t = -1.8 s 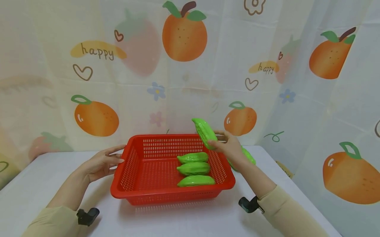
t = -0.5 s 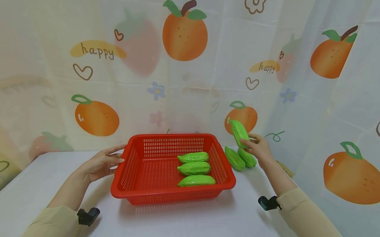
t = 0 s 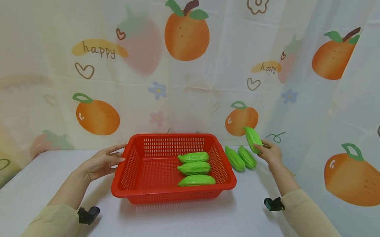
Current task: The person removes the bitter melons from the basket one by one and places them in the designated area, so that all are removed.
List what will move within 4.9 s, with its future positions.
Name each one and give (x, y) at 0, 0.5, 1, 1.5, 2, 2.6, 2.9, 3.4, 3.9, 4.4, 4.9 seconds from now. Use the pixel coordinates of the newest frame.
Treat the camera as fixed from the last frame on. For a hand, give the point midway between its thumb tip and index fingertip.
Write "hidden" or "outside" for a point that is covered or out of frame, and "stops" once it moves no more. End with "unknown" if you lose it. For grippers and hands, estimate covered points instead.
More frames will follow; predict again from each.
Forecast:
green bitter melon: (254, 140) (259, 148) (260, 154) (259, 156) stops
right hand: (253, 142) (259, 150) (261, 156) (261, 157) (261, 158) (260, 157) (261, 157) (265, 155) (270, 142) (254, 129) (227, 119)

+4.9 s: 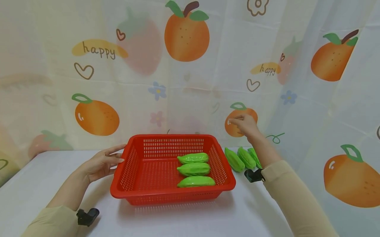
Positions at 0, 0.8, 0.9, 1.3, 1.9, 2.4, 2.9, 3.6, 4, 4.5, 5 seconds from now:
right hand: (227, 120) (194, 123) (191, 124) (187, 130) (187, 139) (186, 142) (187, 148) (189, 156) (190, 157) (190, 155) (187, 150)

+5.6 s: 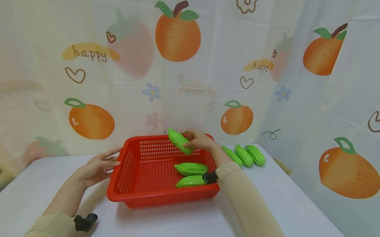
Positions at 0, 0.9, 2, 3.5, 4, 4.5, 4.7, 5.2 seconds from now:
green bitter melon: (180, 142) (183, 121) (203, 122) (244, 158) (247, 169) (250, 180) (251, 183) (251, 185)
right hand: (178, 140) (182, 120) (204, 121) (242, 156) (246, 168) (247, 176) (248, 178) (247, 180)

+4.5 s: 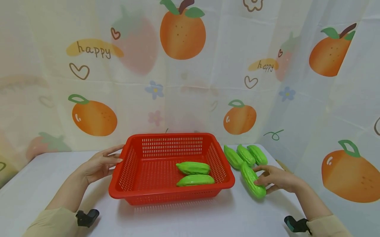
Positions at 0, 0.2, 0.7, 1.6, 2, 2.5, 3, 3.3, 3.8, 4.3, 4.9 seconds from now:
green bitter melon: (253, 181) (253, 184) (253, 186) (255, 186) (252, 186) (256, 189) stops
right hand: (249, 176) (250, 178) (250, 180) (250, 180) (250, 181) (251, 177) (248, 166) (243, 154) (221, 139) (197, 134) (185, 130)

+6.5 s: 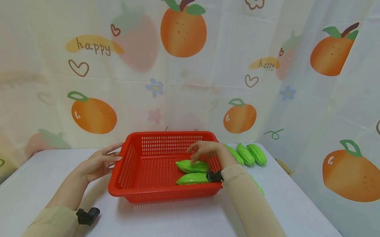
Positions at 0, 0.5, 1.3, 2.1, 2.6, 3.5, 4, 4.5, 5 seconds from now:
green bitter melon: (193, 167) (193, 167) (193, 166) (191, 164) (189, 161) (188, 148) (193, 138) (199, 135) (212, 137)
right hand: (185, 157) (187, 162) (189, 165) (187, 162) (185, 158) (184, 145) (188, 135) (195, 132) (208, 134)

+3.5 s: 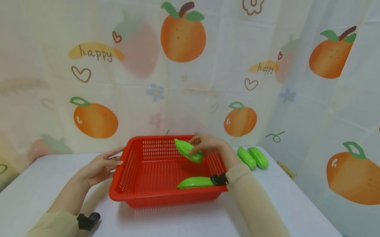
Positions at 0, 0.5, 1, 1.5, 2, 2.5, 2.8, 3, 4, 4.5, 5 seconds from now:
green bitter melon: (189, 151) (193, 141) (200, 138) (212, 140) (230, 146) (244, 152) (253, 159) (256, 162) (266, 181) (267, 184) (268, 184)
right hand: (185, 148) (189, 138) (196, 135) (209, 137) (226, 142) (239, 148) (246, 154) (249, 157) (261, 176) stops

